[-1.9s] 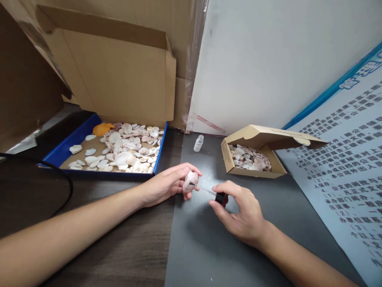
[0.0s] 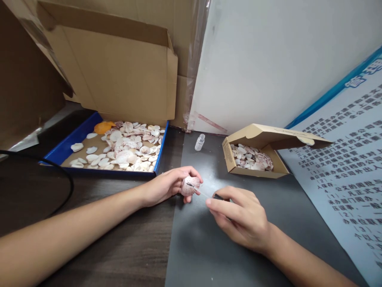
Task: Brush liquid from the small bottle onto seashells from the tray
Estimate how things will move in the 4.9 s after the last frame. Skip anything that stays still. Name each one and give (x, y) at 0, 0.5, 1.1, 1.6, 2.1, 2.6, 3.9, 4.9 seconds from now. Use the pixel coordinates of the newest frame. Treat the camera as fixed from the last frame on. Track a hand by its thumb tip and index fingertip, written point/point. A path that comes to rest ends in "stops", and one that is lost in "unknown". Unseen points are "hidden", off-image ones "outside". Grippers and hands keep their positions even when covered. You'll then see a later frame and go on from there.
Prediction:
black bottle cap with brush: (213, 197) (209, 197) (209, 205) (210, 209) (207, 209) (207, 213) (207, 207) (209, 203)
right hand: (216, 208)/(206, 205) (213, 210)/(202, 208) (212, 212)/(207, 215) (211, 216)/(207, 217) (208, 221)/(205, 218) (208, 219)/(205, 220) (207, 215)/(204, 215) (207, 209)/(206, 203)

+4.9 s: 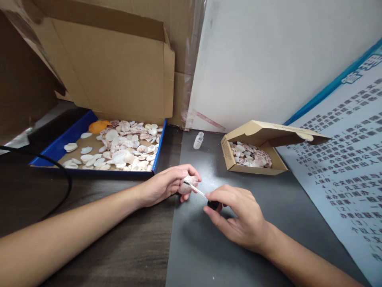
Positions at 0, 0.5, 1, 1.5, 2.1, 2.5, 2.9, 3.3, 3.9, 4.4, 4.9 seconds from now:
black bottle cap with brush: (210, 201) (215, 206) (214, 201) (223, 196) (225, 200) (222, 199) (220, 203) (218, 206) (217, 208) (220, 199) (218, 204)
left hand: (192, 173)/(198, 181) (192, 174)/(198, 181) (192, 179)/(201, 181) stops
right hand: (208, 207)/(206, 202) (213, 210)/(213, 211) (214, 206)/(213, 205) (221, 199)/(222, 201) (224, 204)/(225, 208) (219, 201)/(219, 205) (218, 205)/(217, 207) (215, 207)/(212, 207) (214, 209)/(209, 208) (218, 200)/(218, 204) (214, 205)/(213, 206)

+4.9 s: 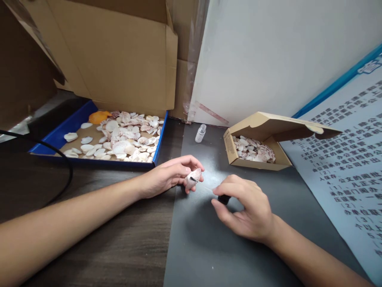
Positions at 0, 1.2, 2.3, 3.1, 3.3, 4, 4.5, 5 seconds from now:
pink and white ribbed seashell: (193, 179) (191, 173) (184, 174) (183, 177) (182, 178) (184, 186) stops
black bottle cap with brush: (219, 196) (216, 195) (210, 190) (208, 201) (206, 201) (208, 196) (210, 200) (213, 193)
left hand: (193, 172)/(201, 172) (192, 166)/(198, 167) (190, 153)/(197, 176) (192, 155)/(196, 181) (192, 156)/(194, 184) (193, 167)/(195, 184) stops
right hand: (215, 197)/(214, 197) (212, 195)/(213, 201) (210, 197)/(203, 187) (206, 213)/(204, 203) (204, 213)/(201, 206) (207, 206)/(205, 197) (212, 205)/(206, 202) (214, 200)/(209, 195)

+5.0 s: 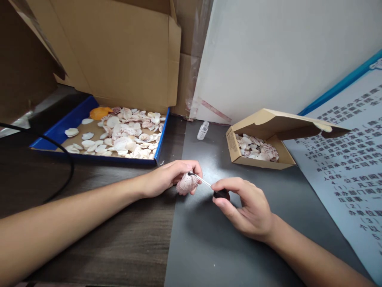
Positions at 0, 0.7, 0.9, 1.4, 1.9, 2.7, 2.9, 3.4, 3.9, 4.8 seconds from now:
pink and white ribbed seashell: (187, 184) (187, 184) (187, 183) (190, 183) (190, 183) (192, 179) (194, 176) stops
black bottle cap with brush: (217, 191) (218, 196) (214, 201) (214, 201) (211, 201) (210, 206) (207, 203) (215, 209) (208, 202) (211, 206)
left hand: (197, 167)/(198, 181) (196, 168)/(199, 183) (196, 168)/(199, 183) (196, 172)/(199, 181) (198, 172)/(200, 181) (195, 170)/(200, 174) (195, 171)/(200, 175) (195, 174)/(202, 171) (194, 173)/(204, 171) (192, 172)/(206, 171)
right hand: (217, 198)/(212, 193) (219, 204)/(215, 199) (214, 209)/(212, 205) (213, 208)/(213, 208) (210, 209)/(209, 209) (208, 220)/(205, 218) (205, 215)/(204, 211) (211, 215)/(211, 221) (209, 211)/(206, 211) (212, 217)/(210, 214)

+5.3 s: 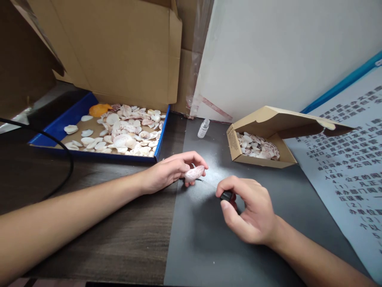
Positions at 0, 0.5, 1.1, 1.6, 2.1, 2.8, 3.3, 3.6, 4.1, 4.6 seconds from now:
black bottle cap with brush: (222, 193) (219, 196) (222, 180) (219, 191) (226, 179) (225, 181) (220, 184) (220, 185) (225, 180) (226, 172)
left hand: (192, 171)/(206, 170) (190, 172)/(206, 164) (191, 173)/(206, 164) (190, 172)/(206, 164) (190, 173)/(207, 165) (191, 171)/(206, 162) stops
right hand: (221, 201)/(219, 201) (220, 203)/(214, 202) (222, 187)/(217, 184) (224, 193)/(217, 192) (228, 187)/(222, 185) (226, 187)/(220, 186) (223, 188)/(216, 187) (223, 190)/(217, 187) (226, 185)/(220, 184) (226, 179)/(222, 176)

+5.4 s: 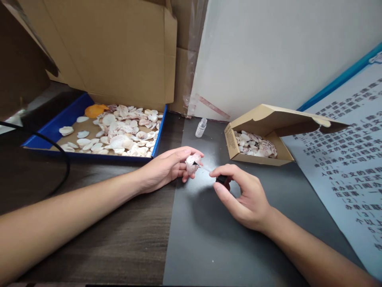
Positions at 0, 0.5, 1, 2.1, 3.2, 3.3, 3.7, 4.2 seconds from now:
black bottle cap with brush: (218, 178) (220, 173) (219, 179) (217, 183) (218, 188) (215, 187) (215, 187) (217, 191)
left hand: (194, 149)/(202, 157) (194, 148)/(204, 153) (195, 151)/(204, 158) (194, 152)/(203, 161) (196, 159)/(202, 160) stops
right hand: (217, 184)/(211, 179) (218, 179)/(214, 176) (218, 183)/(214, 183) (216, 191)/(211, 185) (219, 194)/(213, 191) (217, 194)/(211, 191) (216, 194)/(211, 193) (217, 194)/(212, 197)

